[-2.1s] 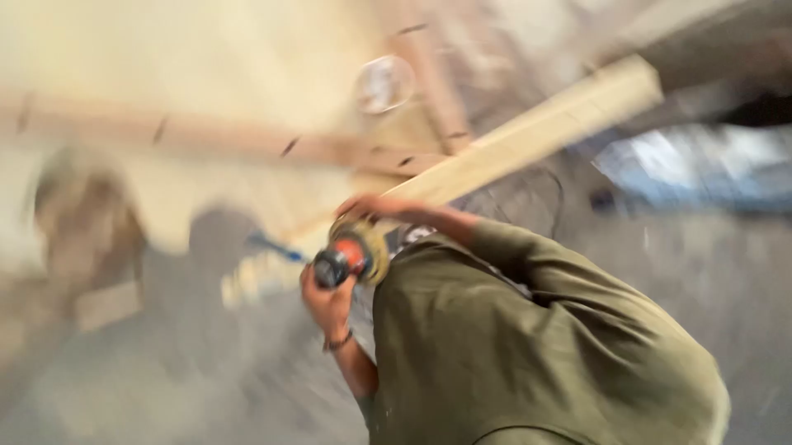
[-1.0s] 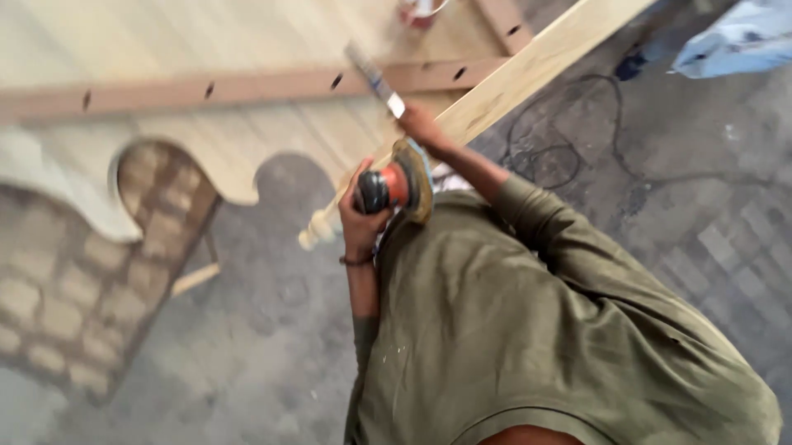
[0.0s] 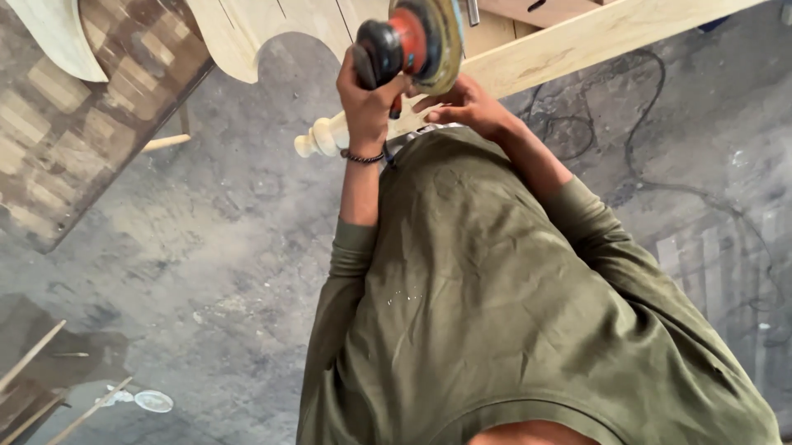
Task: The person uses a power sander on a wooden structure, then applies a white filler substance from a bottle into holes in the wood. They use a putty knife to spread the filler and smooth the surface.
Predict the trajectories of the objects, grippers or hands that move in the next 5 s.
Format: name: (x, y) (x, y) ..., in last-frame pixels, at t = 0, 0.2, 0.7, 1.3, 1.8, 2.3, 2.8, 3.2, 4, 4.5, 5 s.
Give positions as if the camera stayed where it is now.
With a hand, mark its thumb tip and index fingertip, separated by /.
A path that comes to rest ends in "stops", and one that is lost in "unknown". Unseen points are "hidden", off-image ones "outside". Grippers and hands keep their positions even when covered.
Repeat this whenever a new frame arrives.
orange and black power sander: (408, 47) (426, 46) (419, 54) (266, 142) (187, 175) (73, 130) stops
left hand: (406, 77)/(385, 58) (421, 72)/(400, 45) (417, 74)/(402, 53) (270, 148)/(263, 145) (184, 175)/(193, 180) (63, 121)/(71, 129) (80, 113)/(80, 139) (164, 147)/(150, 158) (429, 10)/(416, 6) outside outside
right hand: (430, 117)/(415, 82) (419, 136)/(406, 106) (423, 146)/(413, 147) (403, 163)/(403, 164) (407, 149)/(409, 143) (374, 204)/(385, 194) (367, 202)/(378, 194) (402, 199)/(402, 197) (517, 191)/(517, 186) (600, 154)/(599, 150) (692, 99)/(687, 97)

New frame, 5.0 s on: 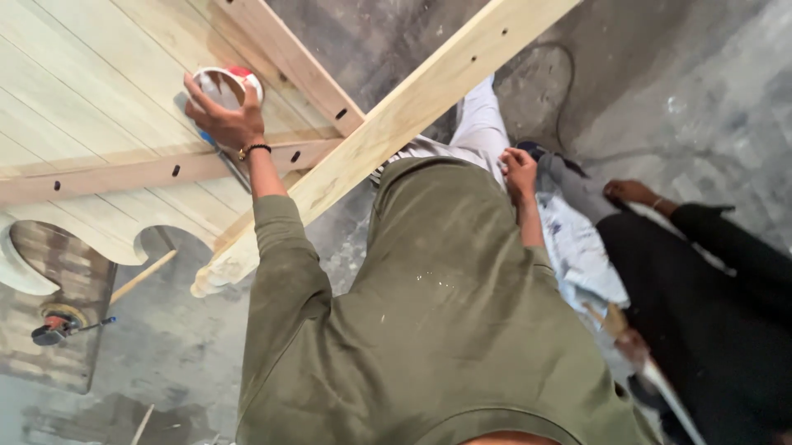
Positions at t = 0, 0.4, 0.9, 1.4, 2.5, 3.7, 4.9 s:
red and white cup of brown filler: (226, 93) (245, 105) (272, 105) (267, 95) (265, 115) outside hidden
left hand: (247, 82)/(184, 73) (247, 81)/(198, 109) (263, 94)/(228, 131) (270, 86)/(239, 125) (265, 96)/(254, 150) outside unknown
right hand: (506, 151)/(505, 147) (642, 62)/(638, 60) outside outside outside outside outside

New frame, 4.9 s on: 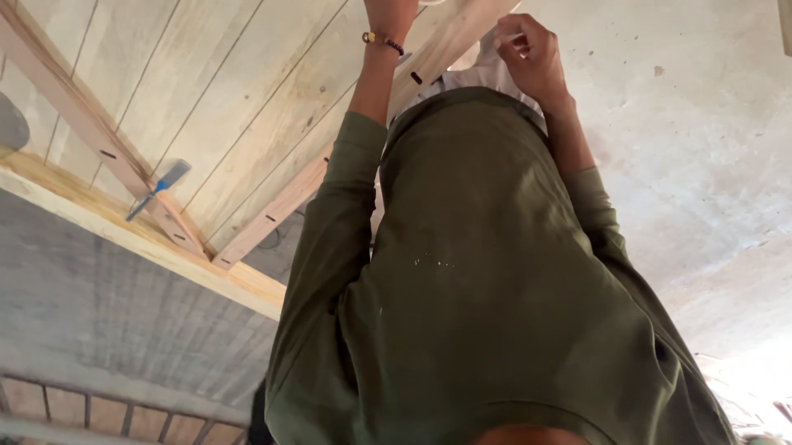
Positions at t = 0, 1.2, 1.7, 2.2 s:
small white glue bottle: hidden hidden (446, 12) (436, 46)
right hand: (501, 38)/(501, 19) (479, 16)/(485, 6) (452, 17)/(481, 0) (472, 47)/(471, 21)

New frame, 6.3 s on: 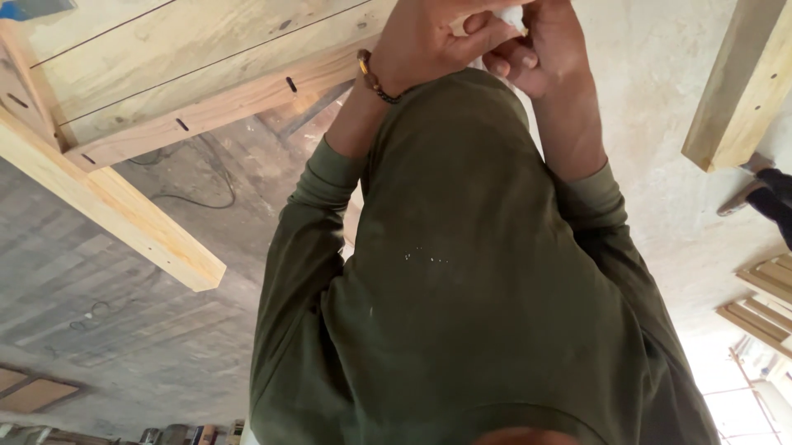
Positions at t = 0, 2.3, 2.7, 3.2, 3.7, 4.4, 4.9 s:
putty knife with blue neck: (17, 10) hidden (379, 101) (485, 200) (523, 212) (535, 218) (506, 201)
small white glue bottle: (507, 21) (198, 1) (280, 94) (426, 140) hidden hidden hidden
left hand: (506, 30)/outside (251, 9)/outside (292, 88)/(320, 76) (425, 108)/(453, 125) unknown
right hand: outside/(498, 1) (274, 51)/(243, 19) (447, 97)/(463, 90) (483, 187)/(506, 150) (503, 193)/(527, 178) (499, 203)/(533, 191) (476, 202)/(505, 182)

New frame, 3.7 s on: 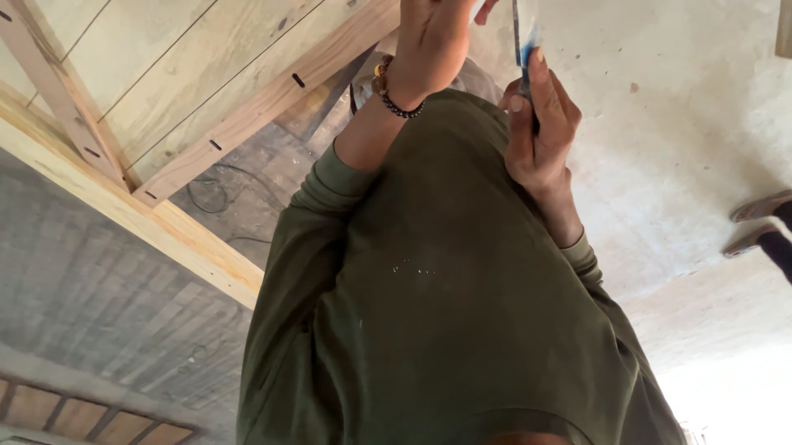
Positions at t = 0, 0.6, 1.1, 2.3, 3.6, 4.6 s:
putty knife with blue neck: (525, 52) (547, 65) (509, 65) (560, 62) (524, 50) outside
small white glue bottle: hidden hidden hidden (469, 50) (468, 34) (471, 14)
right hand: (522, 92)/(539, 48) (520, 105)/(550, 63) (494, 114)/(517, 70) (529, 111)/(559, 72) (504, 100)/(529, 56) (490, 68)/(527, 9)

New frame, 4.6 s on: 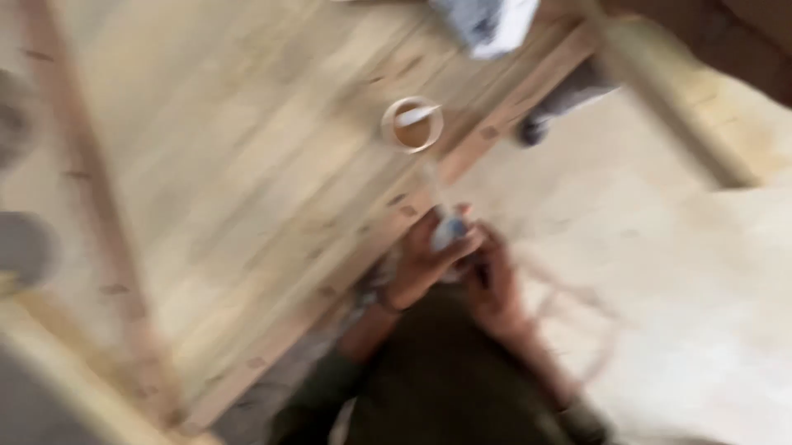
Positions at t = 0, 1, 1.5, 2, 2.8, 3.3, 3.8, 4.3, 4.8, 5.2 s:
putty knife with blue neck: (453, 222) (392, 190) (395, 190) (394, 190) (395, 189) (393, 192) (487, 216) (546, 212) (518, 182) (526, 169)
small white glue bottle: (444, 232) (352, 216) (353, 214) (353, 213) (356, 213) (363, 209) (424, 211) (504, 184) (508, 159) (516, 155)
left hand: (473, 244)/(467, 212) (359, 213)/(355, 206) (361, 212)/(353, 198) (350, 224)/(308, 207) (364, 218)/(353, 202) (373, 210)/(360, 199) (435, 211)/(427, 200) (511, 186)/(511, 166) (513, 165)/(526, 139) (514, 147)/(558, 149)
right hand: (470, 265)/(483, 223) (416, 217)/(415, 199) (421, 225)/(421, 200) (439, 239)/(444, 211) (434, 242)/(439, 216) (429, 226)/(429, 208) (513, 253)/(513, 245) (535, 227)/(541, 235) (522, 206)/(519, 199) (533, 190)/(525, 177)

